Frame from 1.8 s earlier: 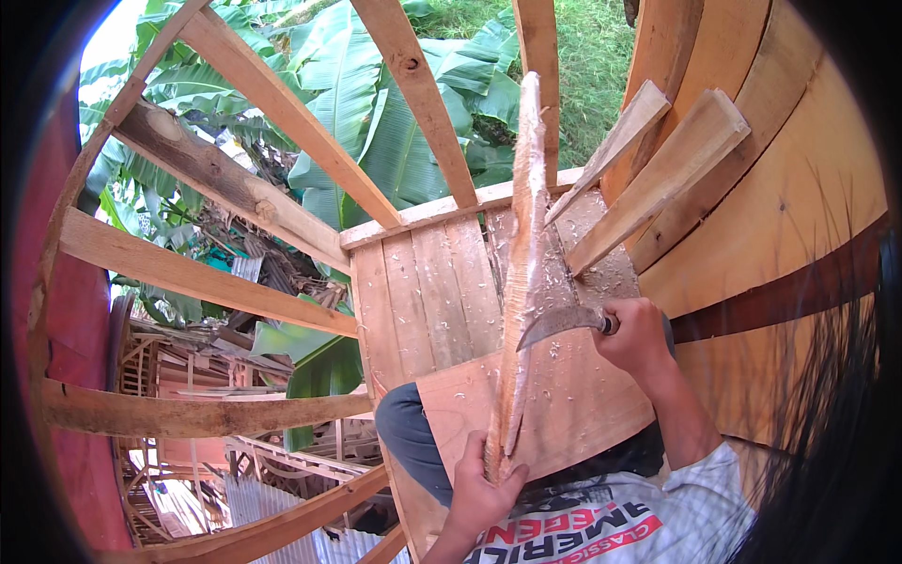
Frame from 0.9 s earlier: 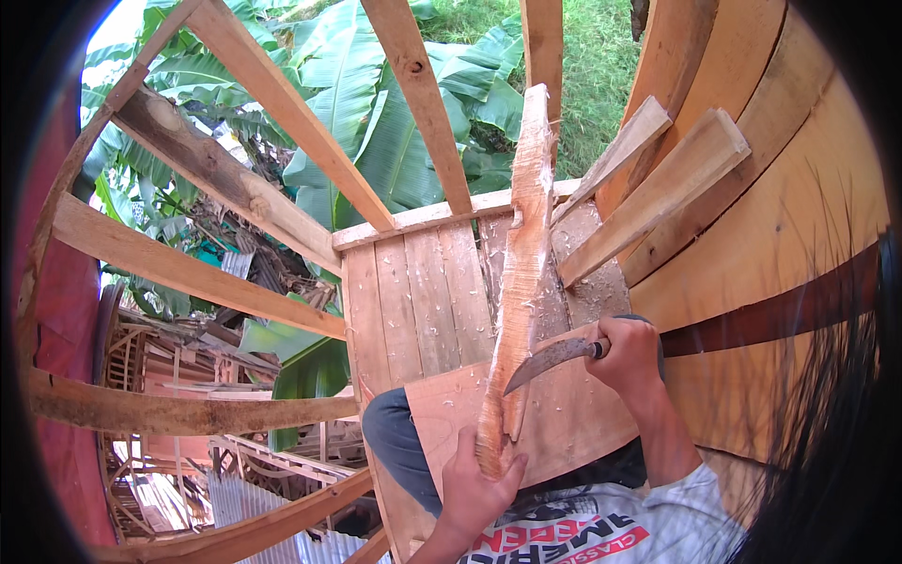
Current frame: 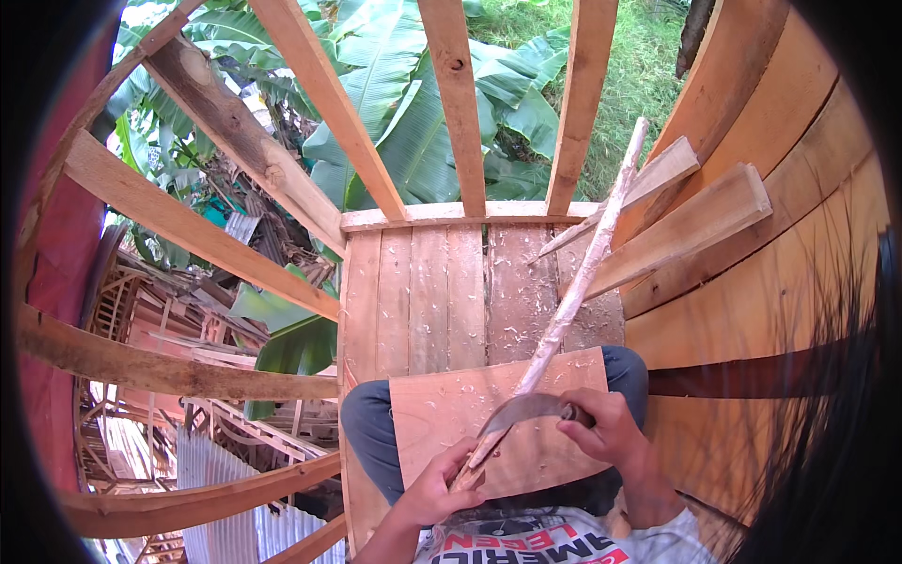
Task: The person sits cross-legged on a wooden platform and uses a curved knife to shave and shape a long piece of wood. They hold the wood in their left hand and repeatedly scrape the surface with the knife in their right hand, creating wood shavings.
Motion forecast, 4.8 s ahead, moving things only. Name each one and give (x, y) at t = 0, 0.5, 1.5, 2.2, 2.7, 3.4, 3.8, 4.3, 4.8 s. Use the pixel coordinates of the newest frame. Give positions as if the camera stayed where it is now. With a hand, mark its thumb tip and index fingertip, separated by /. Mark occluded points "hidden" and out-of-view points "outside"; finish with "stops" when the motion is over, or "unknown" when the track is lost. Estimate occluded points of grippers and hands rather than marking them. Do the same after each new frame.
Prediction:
long knotted piece of wood: (571, 303) (564, 296) (565, 307) (562, 316) (564, 328) (568, 340) (563, 338) (575, 336) (555, 318)
curved knife: (540, 405) (539, 409) (558, 388) (564, 373) (555, 397) (556, 398) (554, 419) (556, 422) (561, 419)
left hand: (485, 500)/(495, 454) (481, 491)/(486, 450) (496, 483)/(508, 438) (502, 500)/(517, 460) (504, 508)/(517, 465) (505, 512)/(516, 473) (503, 514)/(515, 472) (508, 504)/(508, 467) (501, 468)/(480, 435)
right hand: (573, 403)/(579, 385) (559, 419)/(577, 405) (569, 397)/(601, 396) (593, 373)/(607, 383) (570, 406)/(597, 408) (557, 420)/(587, 422) (565, 420)/(591, 422) (576, 414)/(598, 419) (568, 431)/(596, 432)

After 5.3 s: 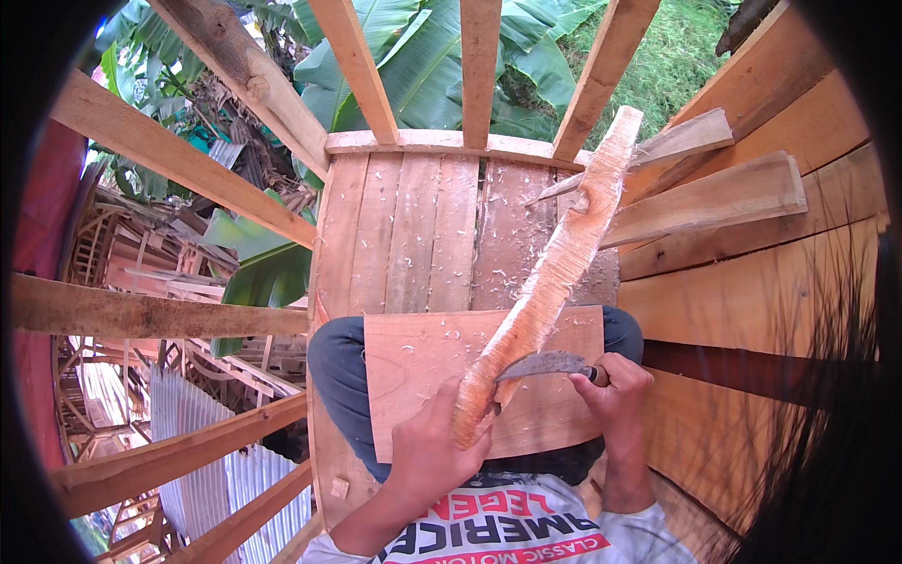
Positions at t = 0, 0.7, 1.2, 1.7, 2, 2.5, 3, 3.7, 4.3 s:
long knotted piece of wood: (555, 276) (487, 287) (537, 264) (502, 232) (484, 184) (594, 194) (613, 247) (595, 246) (590, 310)
curved knife: (557, 364) (597, 322) (591, 301) (586, 317) (585, 307) (653, 322) (667, 294) (625, 328) (648, 302)
left hand: (482, 427)/(461, 382) (445, 443)/(418, 404) (473, 434)/(443, 387) (450, 406)/(418, 365) (438, 372)/(395, 337) (487, 380)/(440, 340) (467, 422)/(456, 369) (473, 432)/(477, 407) (476, 473)/(479, 459)
right hand: (566, 378)/(602, 383) (599, 344)/(626, 358) (602, 328)/(621, 352) (588, 341)/(600, 355) (588, 330)/(600, 352) (599, 328)/(613, 344) (567, 329)/(593, 338) (631, 349)/(613, 360) (657, 324)/(673, 334)

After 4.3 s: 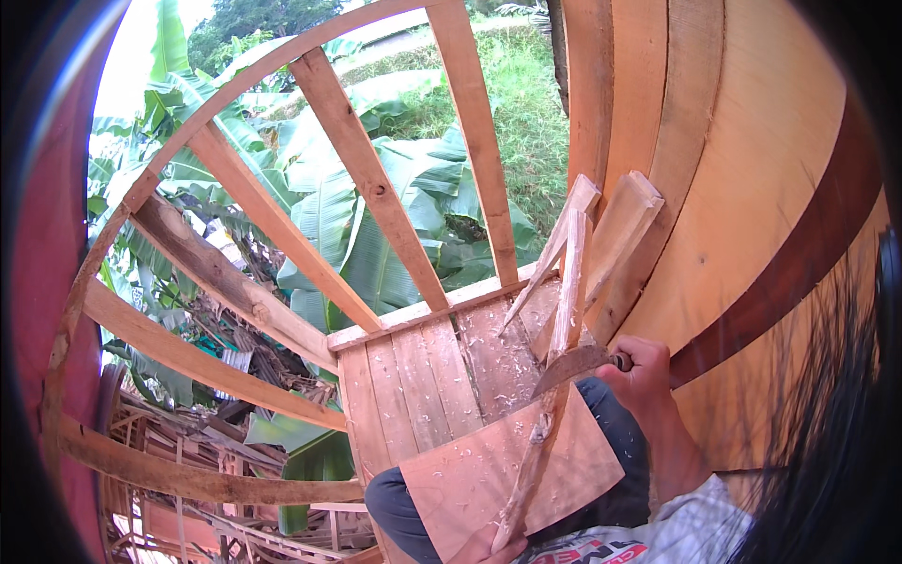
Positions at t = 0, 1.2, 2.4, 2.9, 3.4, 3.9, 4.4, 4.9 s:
long knotted piece of wood: (555, 388) (525, 420) (511, 446) (514, 447) (523, 459) (532, 454) (523, 452) (520, 451)
curved knife: (582, 360) (569, 397) (542, 424) (546, 434) (557, 451) (581, 414) (556, 459) (551, 456)
left hand: (520, 540)/(521, 531) (515, 488)/(510, 469) (508, 512)/(505, 506) (506, 511)/(503, 506) (513, 518)/(512, 514) (517, 521)/(518, 521) (512, 519)/(511, 512) (507, 516)/(509, 512)
right hand: (588, 371)/(624, 367) (521, 449)/(517, 437) (557, 419)/(599, 413) (559, 436)/(602, 422) (572, 448)/(611, 425) (589, 425)/(628, 410) (564, 461)/(610, 434) (560, 461)/(605, 433)

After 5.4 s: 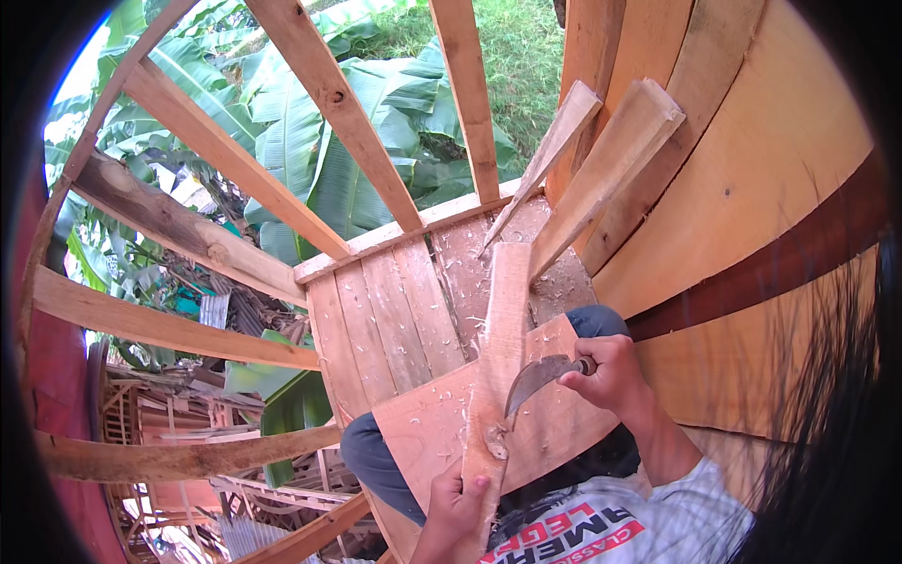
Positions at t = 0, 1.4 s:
curved knife: (545, 369) (563, 252)
right hand: (550, 382)/(591, 368) (569, 273)/(607, 290)

